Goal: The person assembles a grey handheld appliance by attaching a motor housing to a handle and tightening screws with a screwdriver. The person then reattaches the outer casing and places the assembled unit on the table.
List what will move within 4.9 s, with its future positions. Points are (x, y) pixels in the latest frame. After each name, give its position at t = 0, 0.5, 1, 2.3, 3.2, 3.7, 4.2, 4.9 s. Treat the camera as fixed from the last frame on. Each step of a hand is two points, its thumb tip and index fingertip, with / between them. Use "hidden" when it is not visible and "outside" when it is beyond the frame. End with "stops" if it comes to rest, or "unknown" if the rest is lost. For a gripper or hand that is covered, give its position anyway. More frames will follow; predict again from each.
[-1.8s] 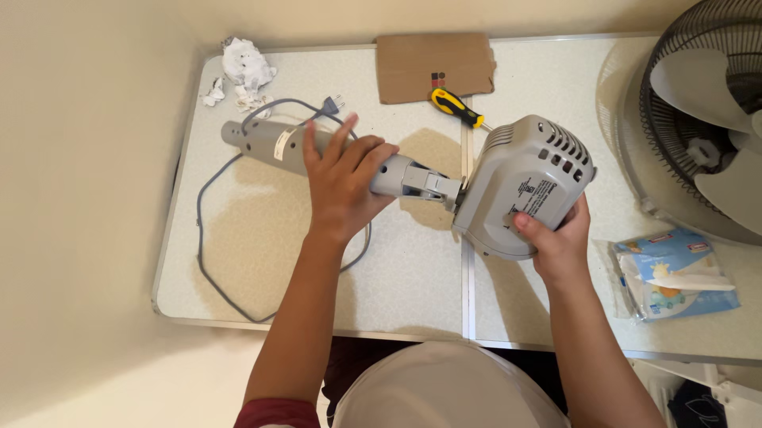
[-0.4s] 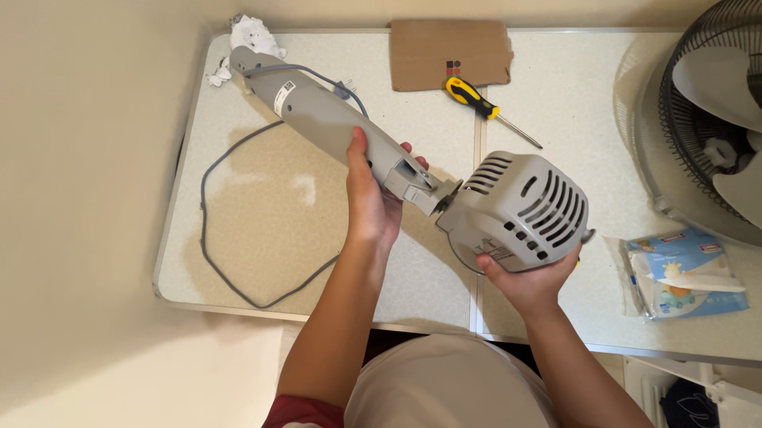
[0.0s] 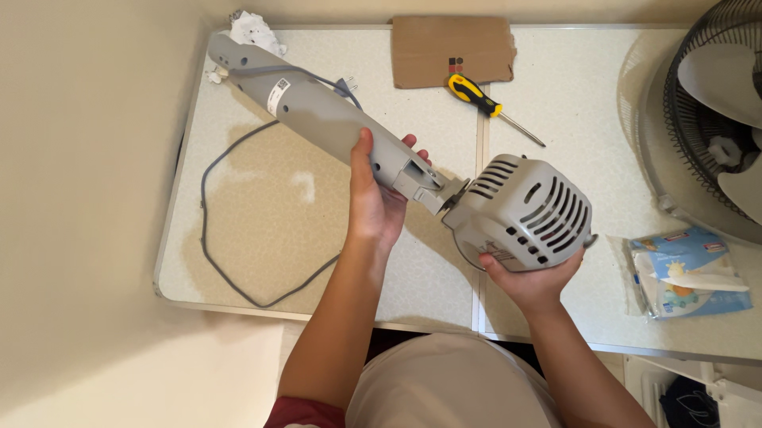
grey fan motor housing with handle column and power cord: (402, 170) (402, 177) (400, 171) (406, 163) (411, 153) (406, 159) (394, 155) (393, 164)
left hand: (359, 133)/(391, 134) (349, 130)/(390, 140) (350, 133)/(379, 128) (361, 124)/(388, 129) (375, 100)/(378, 106) (373, 101)/(378, 101) (342, 102)/(369, 98) (328, 130)/(356, 112)
right hand: (479, 257)/(558, 201) (472, 269)/(549, 212) (467, 259)/(562, 191) (480, 253)/(571, 197) (480, 230)/(572, 167) (477, 266)/(565, 189) (481, 241)/(535, 226) (561, 223)/(495, 220)

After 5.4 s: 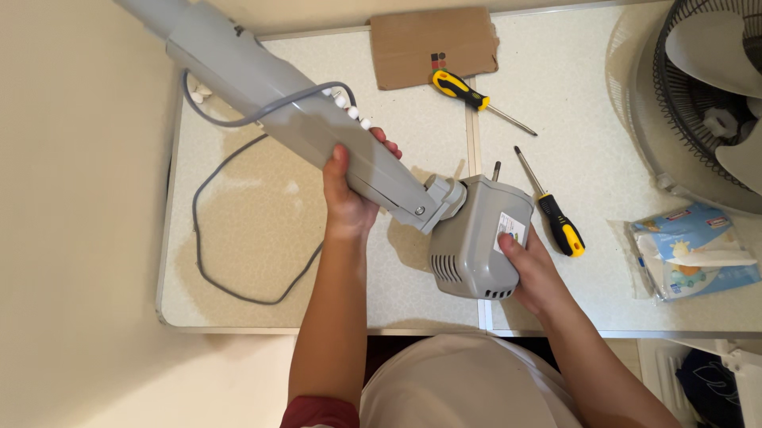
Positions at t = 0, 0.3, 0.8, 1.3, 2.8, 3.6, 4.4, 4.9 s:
grey fan motor housing with handle column and power cord: (387, 182) (384, 180) (390, 167) (394, 164) (392, 176) (391, 183) (395, 179) (401, 176)
left hand: (335, 152)/(357, 122) (330, 147)/(374, 133) (324, 148)/(363, 124) (382, 146)/(343, 137) (370, 175)/(360, 173) (438, 263)/(440, 193) (477, 266)/(444, 168) (488, 257)/(454, 166)
right hand: (503, 231)/(501, 208) (495, 230)/(497, 199) (500, 225)/(516, 188) (484, 224)/(553, 159) (463, 246)/(533, 163) (455, 246)/(510, 190) (469, 266)/(526, 172) (500, 215)/(535, 158)

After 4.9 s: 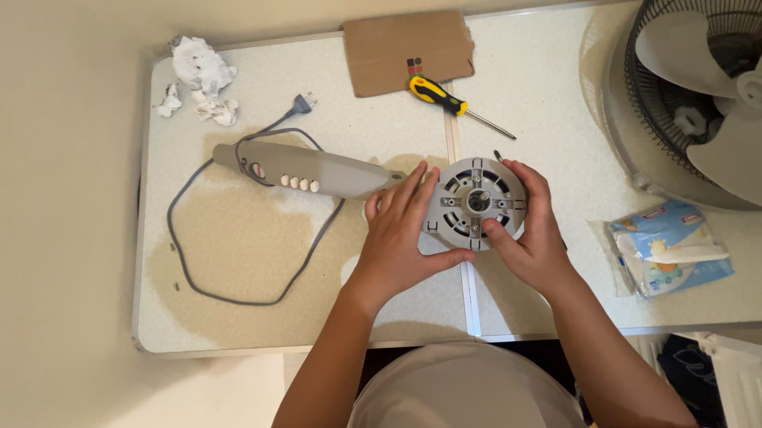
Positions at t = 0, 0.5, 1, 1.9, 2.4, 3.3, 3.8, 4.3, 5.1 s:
small metal screw: (176, 287) (176, 287) (176, 287) hidden hidden (529, 214) (495, 185) (498, 184) (499, 190)
left hand: (471, 261)/(434, 171) (423, 242)/(406, 194) (321, 254)/(309, 234) (182, 287)/(181, 281) (251, 266)/(249, 259) (438, 244)/(421, 217) (447, 241)/(432, 217) (439, 237)/(431, 218) (438, 237)/(432, 219)
right hand: (482, 219)/(513, 160) (478, 226)/(515, 188) (319, 252)/(307, 228) (260, 279)/(250, 255) (285, 276)/(273, 250) (530, 222)/(531, 205) (498, 197)/(493, 176) (504, 193)/(496, 177) (505, 198)/(495, 182)

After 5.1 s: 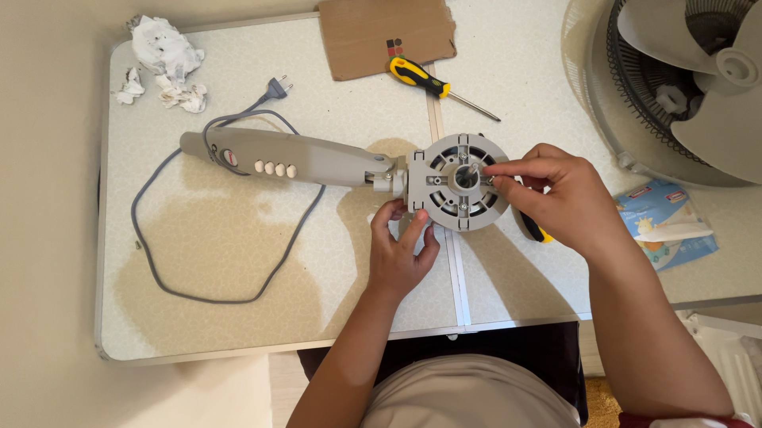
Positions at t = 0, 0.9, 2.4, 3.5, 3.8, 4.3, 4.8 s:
yellow and black screwdriver: (524, 216) (524, 216) (631, 162) (600, 148) (604, 149) (597, 150) (593, 151)
left hand: (429, 230)/(424, 211) (427, 230)/(423, 211) (490, 221)/(461, 144) (490, 223)/(466, 156) stops
right hand: (498, 188)/(487, 171) (515, 204)/(493, 184) (676, 155)/(710, 108) (606, 145)/(668, 77) (610, 146)/(676, 76) (600, 146)/(669, 82) (594, 150)/(664, 85)

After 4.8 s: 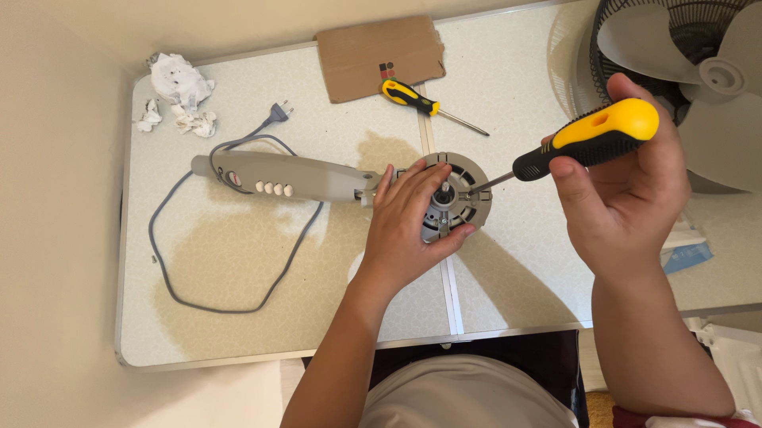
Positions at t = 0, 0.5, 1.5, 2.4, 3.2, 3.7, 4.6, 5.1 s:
right hand: (556, 159)/(615, 97) (553, 162)/(613, 98) (562, 154)/(618, 121) (561, 157)/(616, 126) (553, 164)/(609, 128) (538, 172)/(589, 135) (535, 163)/(597, 127) (527, 166)/(589, 128)

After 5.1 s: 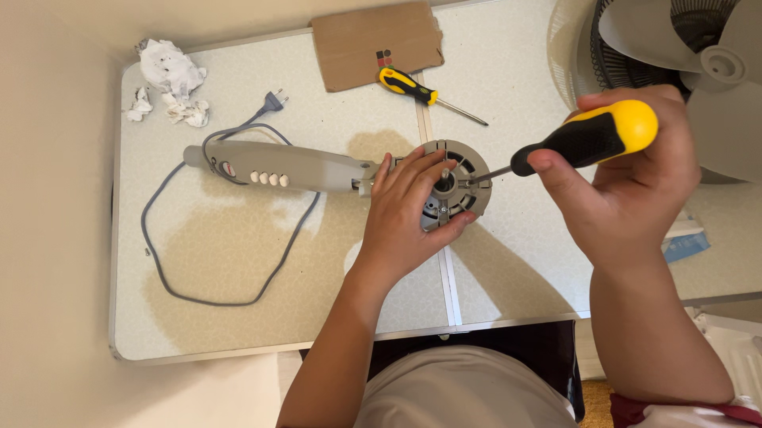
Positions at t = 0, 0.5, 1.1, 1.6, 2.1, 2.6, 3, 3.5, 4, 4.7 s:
yellow and black screwdriver: (542, 157) (545, 156) (542, 158) (547, 161) (565, 156) (610, 140) (577, 136) (569, 139) stops
right hand: (532, 157)/(596, 117) (536, 154)/(600, 116) (527, 154)/(598, 113) (532, 161)/(597, 93) (560, 154)/(619, 100) (649, 129)/(686, 82) (609, 120)/(651, 80) (595, 125)/(638, 86) (587, 125)/(633, 90) (589, 128)/(645, 96)

